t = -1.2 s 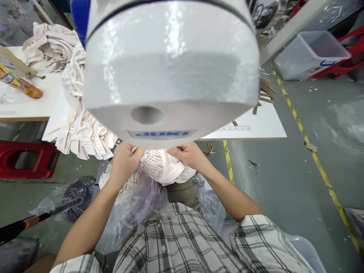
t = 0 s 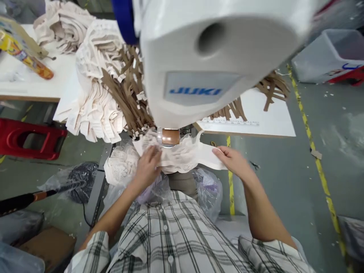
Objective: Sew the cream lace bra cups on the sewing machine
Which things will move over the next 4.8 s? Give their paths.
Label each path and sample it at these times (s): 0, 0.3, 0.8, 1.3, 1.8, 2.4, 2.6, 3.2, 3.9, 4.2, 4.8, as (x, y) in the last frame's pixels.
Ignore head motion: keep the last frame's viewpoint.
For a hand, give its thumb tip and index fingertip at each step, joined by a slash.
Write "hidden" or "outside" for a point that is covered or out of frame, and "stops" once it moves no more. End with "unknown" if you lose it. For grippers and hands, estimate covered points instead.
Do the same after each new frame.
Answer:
cream lace bra: (177, 155) (169, 158) (176, 157) (176, 157) hidden hidden hidden hidden hidden hidden hidden
cream lace bra: (121, 165) (126, 164) (125, 165) (170, 186) (182, 158) (179, 140) (180, 141) (218, 158) (206, 169) (181, 149) (177, 137)
left hand: (156, 165)/(160, 154) (117, 169)/(112, 175) (119, 171)/(117, 180) (158, 166)/(156, 173) (178, 158)/(165, 165) (158, 134)/(142, 138) (159, 133)/(150, 138) unknown
right hand: (212, 151)/(214, 158) (186, 156)/(185, 151) (134, 184)/(131, 163) (183, 199)/(188, 197) (180, 162)/(179, 158) (175, 129)/(178, 128) (175, 132)/(177, 127) (189, 154)/(187, 151) (198, 191)/(195, 196) (181, 145)/(183, 149) (176, 131)/(180, 133)

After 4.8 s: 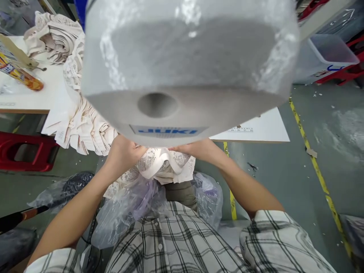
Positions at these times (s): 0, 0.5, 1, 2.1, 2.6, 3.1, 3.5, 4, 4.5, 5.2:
cream lace bra: (164, 161) (161, 161) (163, 159) (160, 168) (160, 164) (161, 165) (161, 163) (172, 170) stops
cream lace bra: (122, 184) (122, 184) (122, 184) (122, 184) (122, 184) (122, 184) (122, 184) (122, 184) (105, 188) (138, 226)
left hand: (145, 144)/(136, 148) (146, 141)/(134, 146) (141, 143)/(128, 150) (148, 147)/(144, 155) (146, 143)/(141, 148) (156, 179)/(143, 157) (163, 185)/(162, 170) (145, 178)/(148, 168) (106, 182)/(103, 190) (146, 187)/(147, 191)
right hand: (167, 147)/(172, 147) (169, 147)/(171, 139) (187, 150)/(177, 147) (165, 150)/(177, 160) (164, 145)/(174, 152) (172, 147)/(180, 154) (178, 151)/(181, 157) (207, 162)/(209, 166) (143, 184)/(142, 177) unknown

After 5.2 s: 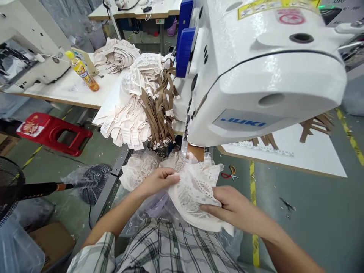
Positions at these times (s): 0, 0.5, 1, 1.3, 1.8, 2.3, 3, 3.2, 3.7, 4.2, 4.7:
cream lace bra: (193, 193) (227, 173) (226, 149) (221, 151) (220, 155) (242, 158) (227, 157) (225, 151) (220, 148) (217, 151) (211, 155)
left hand: (180, 178)/(178, 184) (203, 167)/(190, 172) (186, 145)/(175, 146) (185, 144)/(175, 145) (185, 143)/(179, 146) (190, 154)/(192, 146) (198, 151)/(183, 157) (192, 144)/(178, 150) (199, 140)/(191, 136) (191, 135)/(187, 134) (193, 139)/(188, 133)

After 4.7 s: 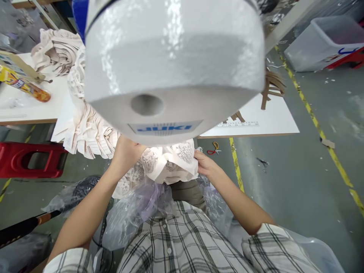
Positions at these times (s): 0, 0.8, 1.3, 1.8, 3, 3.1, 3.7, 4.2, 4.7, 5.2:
cream lace bra: (168, 160) (173, 195) (162, 165) (164, 166) (180, 168) (178, 170) (154, 190) (154, 190) hidden hidden
cream lace bra: (129, 180) (129, 180) (129, 180) (129, 180) (129, 180) (129, 180) (95, 205) (150, 222) (169, 190) (167, 164)
left hand: (154, 142)/(148, 136) (172, 178)/(166, 180) (147, 147)/(138, 153) (143, 146)/(141, 150) (159, 178)/(163, 167) (159, 178)/(158, 166) (109, 191)/(110, 203) (151, 192)/(155, 194) (169, 172)/(160, 181) (152, 149)/(134, 157)
right hand: (186, 153)/(181, 152) (170, 174)/(167, 178) (166, 146)/(180, 152) (171, 147)/(180, 154) (220, 160)/(225, 166) (214, 162)/(216, 163) (135, 202)/(132, 179) (173, 223)/(194, 217) (176, 167)/(182, 172) (168, 145)/(179, 150)

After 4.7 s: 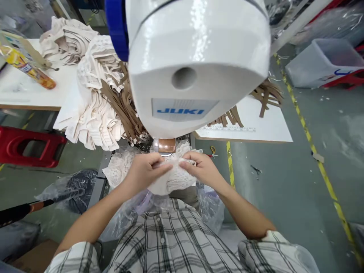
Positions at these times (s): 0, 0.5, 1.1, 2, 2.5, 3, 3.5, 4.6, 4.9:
cream lace bra: (172, 176) (173, 149) (175, 150) (194, 195) (173, 147) (173, 145) (177, 141) (200, 159) (184, 164)
left hand: (171, 164)/(161, 172) (155, 142)/(138, 147) (150, 140)/(138, 146) (198, 208)/(202, 180) (161, 141)/(147, 150) (157, 136)/(152, 133) (155, 134)/(145, 136) (156, 152)/(157, 142) (170, 158)/(164, 162)
right hand: (177, 161)/(182, 166) (172, 138)/(181, 145) (177, 172)/(172, 171) (192, 196)/(185, 199) (174, 145)/(178, 148) unknown

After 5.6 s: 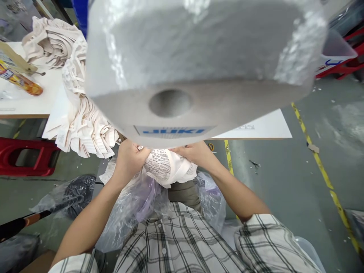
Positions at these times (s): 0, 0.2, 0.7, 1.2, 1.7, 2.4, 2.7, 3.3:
cream lace bra: (164, 165) (164, 165) (172, 167) (184, 178) (194, 174) (251, 225) stops
left hand: (144, 150)/(133, 155) (141, 147)/(137, 149) (175, 186)/(161, 164) (139, 176)/(145, 166) (162, 180)/(164, 167) (154, 189)/(157, 177) (154, 192)/(158, 181) (197, 188)/(228, 175)
right hand: (167, 146)/(177, 152) (172, 148)/(180, 155) (184, 154)/(193, 162) (204, 158)/(205, 165) (214, 154)/(213, 152) unknown

